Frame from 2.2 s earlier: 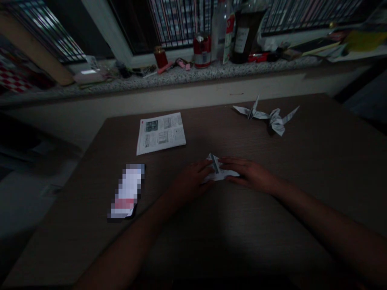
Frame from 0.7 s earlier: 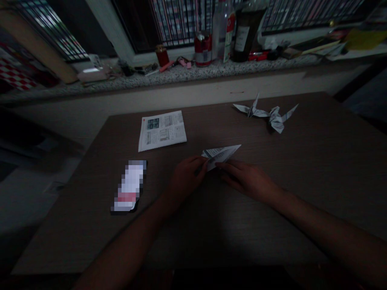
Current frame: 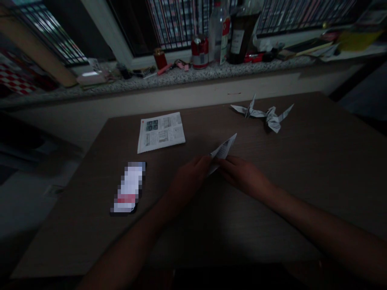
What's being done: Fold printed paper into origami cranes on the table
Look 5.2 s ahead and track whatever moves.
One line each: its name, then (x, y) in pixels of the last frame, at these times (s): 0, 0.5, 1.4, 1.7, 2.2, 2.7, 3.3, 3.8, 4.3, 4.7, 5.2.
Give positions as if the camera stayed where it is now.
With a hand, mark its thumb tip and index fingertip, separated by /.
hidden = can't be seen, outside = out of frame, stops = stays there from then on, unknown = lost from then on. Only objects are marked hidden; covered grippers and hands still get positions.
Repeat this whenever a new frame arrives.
partly folded printed origami paper: (220, 154) (216, 158) (212, 163) (212, 165) (211, 169) (212, 166) (213, 167) (215, 170) (214, 172) (215, 173) (220, 171)
left hand: (208, 166)/(211, 163) (202, 168)/(209, 164) (202, 170)/(208, 165) (203, 169)/(205, 166) (201, 165)/(202, 166) (200, 167)/(205, 166) (196, 164)/(203, 157) (198, 170)/(210, 160) (199, 179)/(212, 169) (206, 177)/(212, 165) (213, 183)/(220, 171)
right hand: (219, 171)/(213, 164) (223, 171)/(217, 167) (223, 171)/(213, 167) (224, 173)/(214, 169) (227, 170)/(219, 166) (227, 167)/(219, 165) (229, 167)/(222, 165) (233, 166)/(225, 160) (232, 173)/(219, 171) (228, 176)/(219, 172) (224, 174)/(217, 158)

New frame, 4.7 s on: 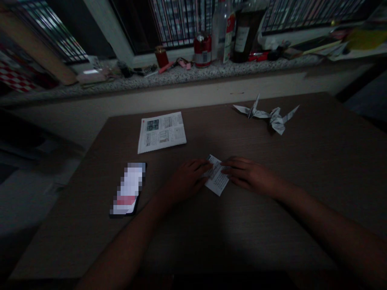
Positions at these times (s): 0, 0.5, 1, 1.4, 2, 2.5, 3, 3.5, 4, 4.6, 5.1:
partly folded printed origami paper: (216, 175) (222, 173) (223, 171) (225, 171) (227, 162) (227, 166) (218, 159) (219, 160) (217, 161) (216, 168) (215, 171)
left hand: (207, 179)/(214, 167) (214, 185)/(221, 173) (214, 186)/(219, 173) (214, 186)/(219, 172) (214, 186)/(218, 173) (212, 181)/(219, 173) (217, 187)/(221, 174) (215, 187)/(220, 174) (210, 182)/(213, 171) (207, 178)/(213, 164) (209, 181)/(213, 168)
right hand: (230, 179)/(220, 175) (225, 176)/(218, 160) (220, 179)/(213, 159) (222, 177)/(224, 150) (220, 179)/(212, 160) (233, 174)/(228, 152) (225, 180)/(218, 157) (230, 178)/(225, 156) (230, 179)/(220, 162) (230, 180)/(219, 167) (231, 185)/(220, 177)

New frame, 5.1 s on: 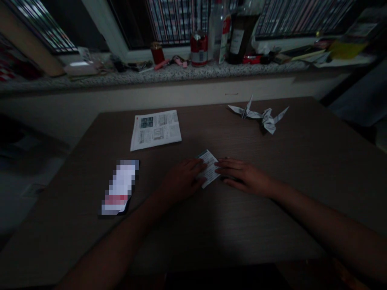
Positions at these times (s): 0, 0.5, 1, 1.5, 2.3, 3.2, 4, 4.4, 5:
left hand: (203, 179)/(207, 166) (208, 186)/(209, 166) (210, 183)/(213, 167) (213, 185)/(217, 172) (211, 184)/(219, 175) (212, 188)/(219, 177) (211, 187)/(218, 177) (211, 189)/(218, 176) (209, 187)/(215, 176)
right hand: (225, 183)/(214, 175) (229, 175)/(218, 168) (226, 167)/(220, 165) (219, 162)/(221, 163) (221, 159)/(222, 161) (216, 158)/(223, 161) (220, 160)/(220, 160) (224, 178)/(214, 168) (224, 179)/(214, 171)

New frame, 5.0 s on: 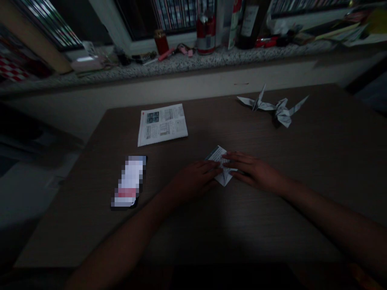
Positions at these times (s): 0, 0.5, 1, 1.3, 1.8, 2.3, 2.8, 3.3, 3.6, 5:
left hand: (216, 183)/(222, 172) (218, 189)/(225, 176) (218, 190)/(224, 175) (218, 190)/(224, 175) (217, 193)/(225, 184) (217, 192)/(227, 181) (217, 192)/(227, 182) (215, 193)/(226, 184) (213, 196)/(227, 190) (217, 194)/(225, 175)

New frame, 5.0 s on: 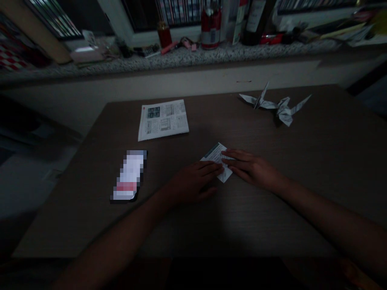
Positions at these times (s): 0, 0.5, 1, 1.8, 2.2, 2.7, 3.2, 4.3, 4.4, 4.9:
left hand: (216, 191)/(225, 171) (219, 188)/(224, 168) (219, 188)/(225, 167) (218, 191)/(226, 172) (219, 191)/(227, 174) (217, 186)/(224, 169) (213, 188)/(224, 175) (213, 182)/(220, 167) (213, 183)/(221, 168) (214, 190)/(224, 175)
right hand: (232, 169)/(220, 163) (232, 169)/(219, 160) (232, 170)/(218, 161) (237, 176)/(223, 165) (236, 168)/(223, 158) (237, 162)/(227, 150) (233, 170)/(220, 159) (237, 188)/(221, 173) (235, 180)/(222, 163) (231, 170)/(220, 152)

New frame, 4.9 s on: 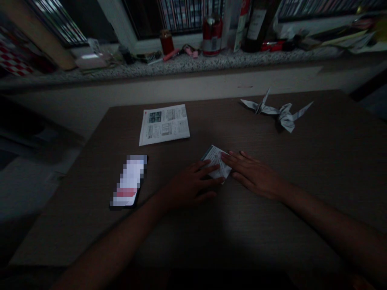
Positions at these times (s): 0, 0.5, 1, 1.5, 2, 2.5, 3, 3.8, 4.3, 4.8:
partly folded printed origami paper: (217, 163) (217, 163) (217, 162) (217, 162) (218, 169) stops
left hand: (215, 197)/(225, 182) (215, 198)/(226, 183) (215, 199)/(225, 185) (215, 199)/(226, 185) (202, 180)/(211, 170) (204, 175)/(206, 173) (201, 178)/(207, 172) (206, 174)/(208, 171) (210, 168)/(210, 166) (213, 163)/(213, 161)
right hand: (233, 177)/(222, 158) (228, 171)/(221, 152) (228, 175)/(220, 154) (228, 179)/(218, 160) (230, 181)/(219, 168) (230, 182)/(219, 168) (230, 182)/(218, 168) (229, 183)/(217, 170) (230, 186)/(219, 177) (231, 187)/(218, 174)

